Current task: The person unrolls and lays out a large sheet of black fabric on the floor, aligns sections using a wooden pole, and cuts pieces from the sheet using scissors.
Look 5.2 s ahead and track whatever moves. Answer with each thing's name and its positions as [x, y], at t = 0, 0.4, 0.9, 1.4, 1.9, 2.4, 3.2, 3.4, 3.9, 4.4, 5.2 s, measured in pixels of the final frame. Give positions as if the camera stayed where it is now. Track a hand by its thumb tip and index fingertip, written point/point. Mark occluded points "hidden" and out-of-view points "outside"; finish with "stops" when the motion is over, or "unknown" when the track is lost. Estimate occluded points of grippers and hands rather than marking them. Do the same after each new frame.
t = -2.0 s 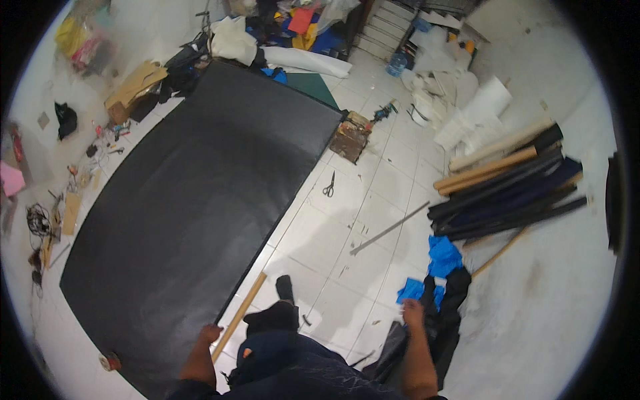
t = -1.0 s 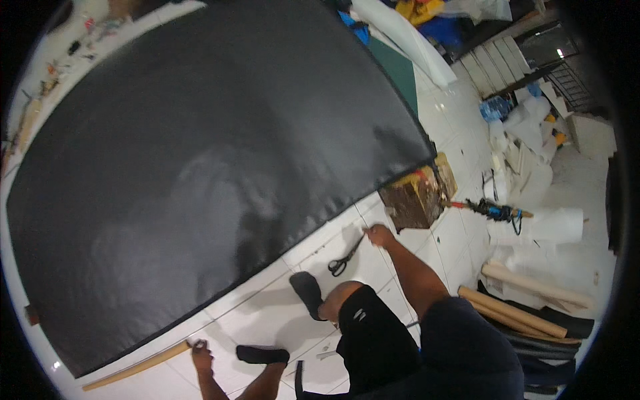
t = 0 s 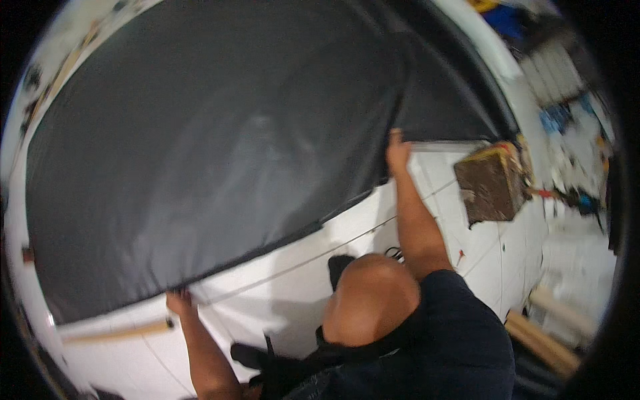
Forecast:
large black fabric sheet: [245, 140] [231, 166] [295, 127] stops
long tan pole: [120, 333] [120, 333] [107, 330] [112, 317] [116, 237] [99, 184] [89, 127] [94, 114] [164, 81] [287, 42] [136, 300]
left hand: [181, 275]/[187, 276] [187, 275]/[178, 281] [164, 297]/[155, 313] [168, 280]/[171, 288] [232, 240]/[227, 235] [172, 253]/[154, 262] [185, 258]/[163, 266] [185, 259]/[163, 266] [180, 261]/[159, 267] [186, 265]/[161, 269] [180, 288]/[183, 294]
right hand: [417, 127]/[418, 140] [434, 160]/[446, 159] [316, 238]/[310, 212] [266, 221]/[259, 199] [260, 248]/[247, 225] [226, 159]/[209, 134] [139, 126]/[137, 111] [133, 126]/[135, 110] [296, 133]/[297, 110] [369, 144]/[378, 131] [243, 283]/[224, 266]

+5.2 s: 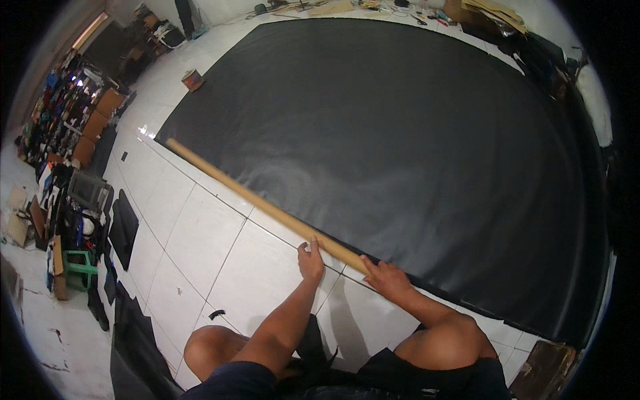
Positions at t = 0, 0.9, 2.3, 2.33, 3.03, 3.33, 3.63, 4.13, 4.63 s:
long tan pole: [265, 206] [268, 249] stops
black-handled scissors: hidden [473, 368] [455, 323] [452, 325] [443, 321] [448, 311] [452, 305] [461, 285] [469, 260]
left hand: [316, 238]/[304, 243] [430, 300]/[445, 283] [450, 304]/[456, 298] [451, 305]/[457, 299] [448, 303]/[451, 299] [448, 302]/[452, 299] [439, 308]/[448, 298] [432, 313]/[442, 300] [429, 315]/[442, 297]
right hand: [367, 282]/[367, 259] [459, 363]/[459, 372] [447, 336]/[440, 345] [443, 338]/[437, 347] [430, 335]/[427, 347] [437, 324]/[433, 333] [442, 316]/[437, 326] [452, 296]/[446, 306] [462, 264]/[456, 281]

